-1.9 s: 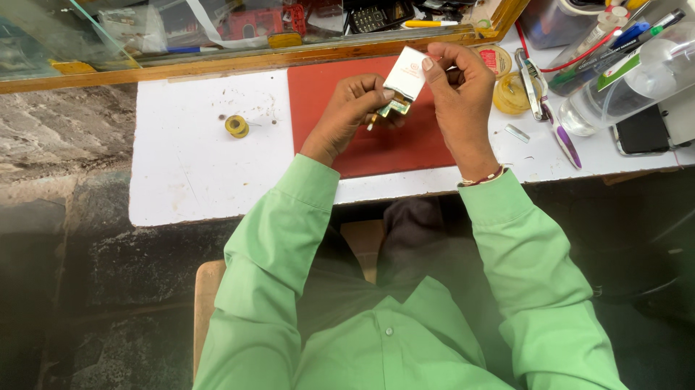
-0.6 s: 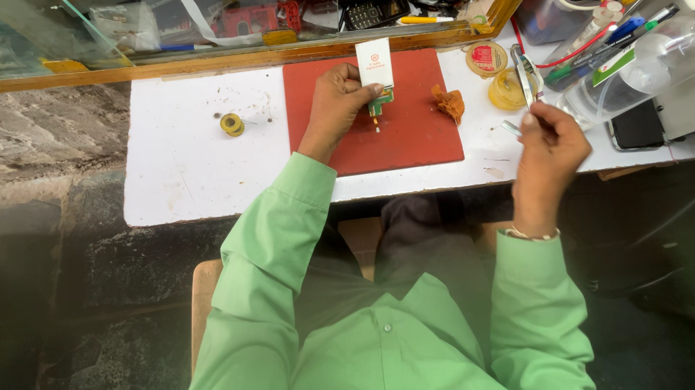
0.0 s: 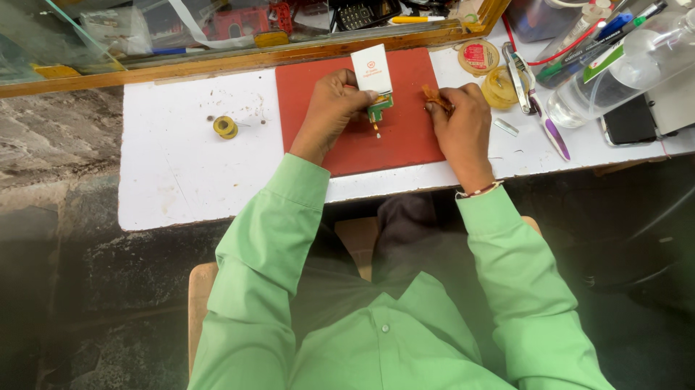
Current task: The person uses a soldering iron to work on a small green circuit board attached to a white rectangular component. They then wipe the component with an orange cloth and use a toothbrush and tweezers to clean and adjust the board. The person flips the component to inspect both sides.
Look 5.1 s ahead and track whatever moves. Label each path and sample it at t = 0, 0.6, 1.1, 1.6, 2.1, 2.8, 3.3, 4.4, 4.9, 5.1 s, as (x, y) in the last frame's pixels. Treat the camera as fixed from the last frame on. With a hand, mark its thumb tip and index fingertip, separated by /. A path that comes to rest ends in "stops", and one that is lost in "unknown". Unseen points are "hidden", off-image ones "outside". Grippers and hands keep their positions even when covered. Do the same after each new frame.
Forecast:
green phone circuit board with white-backed display: (374, 83) (376, 81) (375, 82) (386, 92) (391, 96) (383, 144) (375, 145) (382, 149) stops
orange cloth: (434, 97) (379, 105) (381, 109) (469, 100) stops
left hand: (375, 91)/(369, 83) (379, 88)/(370, 85) (377, 89)/(370, 84) (384, 97)/(381, 88) (368, 65)/(389, 84) (387, 131)/(389, 118) (369, 159)/(373, 142) (375, 166)/(379, 145) (374, 172)/(373, 139) (375, 172)/(369, 137)
right hand: (432, 104)/(442, 88) (386, 121)/(379, 102) (400, 118)/(394, 102) (411, 96)/(424, 60) (409, 113)/(405, 100) (426, 140)/(425, 134) (475, 126)/(479, 117) (676, 18)/(675, 11) (643, 22)/(642, 18) (644, 45)/(644, 42)

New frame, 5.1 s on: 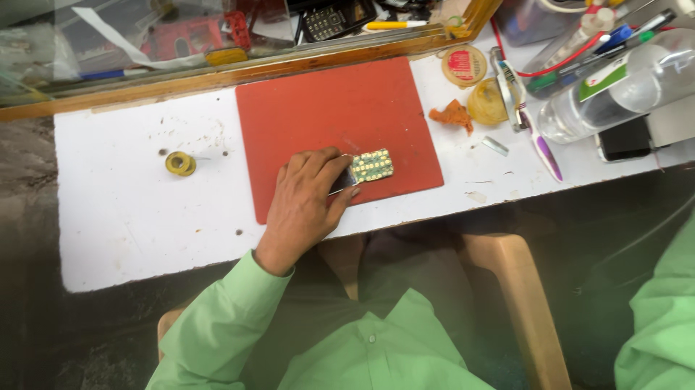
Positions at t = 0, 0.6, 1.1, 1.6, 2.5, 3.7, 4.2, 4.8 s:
green phone circuit board with white-backed display: (356, 170) (353, 165) (342, 156) stops
purple and white toothbrush: (540, 143) (540, 143) (540, 143) (540, 143) (493, 182) (382, 193) (395, 181) (379, 195)
steel tweezers: hidden (409, 334) (437, 251) (420, 120) (428, 141) stops
left hand: (355, 191)/(345, 153) (347, 173)/(339, 155) (334, 161)/(324, 147) (336, 166)/(331, 147) (346, 180)/(339, 159) (344, 176)/(339, 165) stops
right hand: (641, 39)/(642, 35) (430, 292)/(425, 288) (430, 248)/(436, 218) (414, 126)/(420, 112) (488, 203)/(490, 171) (399, 226)/(394, 191) (408, 223)/(403, 190) (396, 231)/(390, 194)

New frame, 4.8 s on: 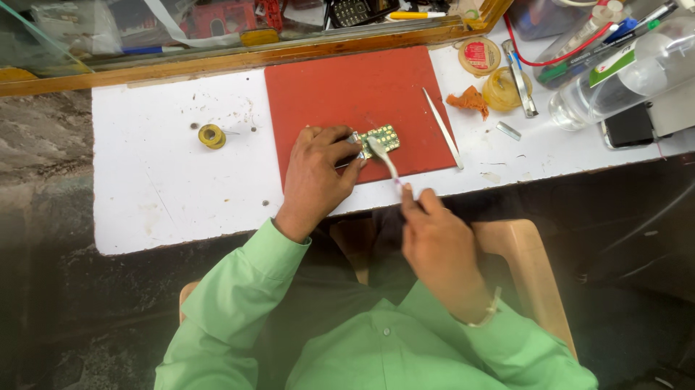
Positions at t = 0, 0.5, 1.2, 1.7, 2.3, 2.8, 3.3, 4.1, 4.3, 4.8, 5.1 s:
orange cloth: (469, 101) (469, 101) (469, 101) (469, 101) (469, 101) (469, 101) (469, 101) (469, 98) (464, 120) (460, 135) (309, 48)
purple and white toothbrush: (395, 178) (410, 162) (575, 134) (543, 103) (549, 120) stops
steel tweezers: (443, 128) (443, 128) (443, 128) (443, 128) (442, 128) (454, 132) (505, 168) (490, 141) (483, 158) (485, 164) (515, 158)
left hand: (360, 161)/(357, 150) (361, 163)/(357, 152) (361, 165)/(352, 133) (363, 161)/(347, 130) (363, 169)/(357, 129) (363, 168)/(357, 131) (362, 163)/(354, 128) (453, 95)/(464, 97) (444, 113)/(460, 121) (440, 134)/(430, 137) (297, 56)/(293, 56)
right hand: (409, 215)/(404, 178) (407, 204)/(405, 167) (572, 168)/(579, 157) (524, 119)/(528, 112) (446, 136)/(454, 135) (463, 151)/(454, 130) (488, 168)/(485, 145) (488, 158)/(488, 137) (482, 165)/(475, 149) (484, 170)/(478, 154) (512, 172)/(506, 155)

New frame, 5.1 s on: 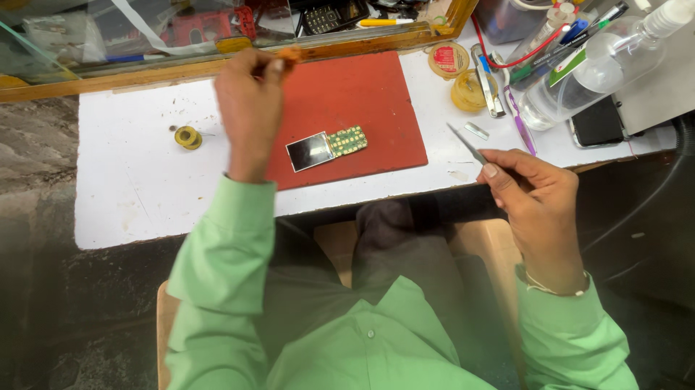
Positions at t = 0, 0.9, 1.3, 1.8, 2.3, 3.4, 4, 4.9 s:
green phone circuit board with white-backed display: (327, 147) (327, 147) (327, 147) (338, 152) stops
orange cloth: (288, 56) (207, 87) stops
steel tweezers: (480, 157) (428, 210) (471, 177) (431, 178) (409, 176) (402, 180) stops
left hand: (277, 64)/(274, 64) (366, 188)/(375, 189) (355, 173)/(344, 153) (341, 164)/(334, 141) (340, 175)/(338, 144) (347, 180)/(342, 143) (344, 178)/(341, 143) (342, 177)/(339, 144)
right hand: (482, 172)/(477, 155) (432, 222)/(422, 191) (434, 185)/(428, 175) (396, 165)/(402, 159) (374, 170)/(376, 164) stops

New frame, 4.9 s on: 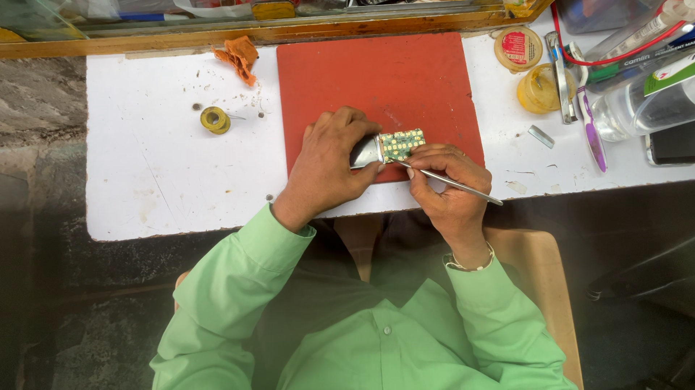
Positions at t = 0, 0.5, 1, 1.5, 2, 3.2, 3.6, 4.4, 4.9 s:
green phone circuit board with white-backed display: (382, 147) (381, 148) (381, 147) (380, 144) (379, 144) (380, 139) (399, 156) (403, 154) (388, 146)
steel tweezers: (447, 181) (447, 181) (446, 181) (454, 175) (457, 173) (454, 178) (444, 183) (467, 185) (448, 211)
left hand: (377, 169)/(377, 132) (375, 169)/(376, 135) (374, 173)/(375, 126) (371, 160)/(365, 116) (371, 155)/(364, 116) (375, 144)/(365, 119) (378, 141)/(400, 154) (379, 143)/(401, 158) (371, 162)/(391, 139)

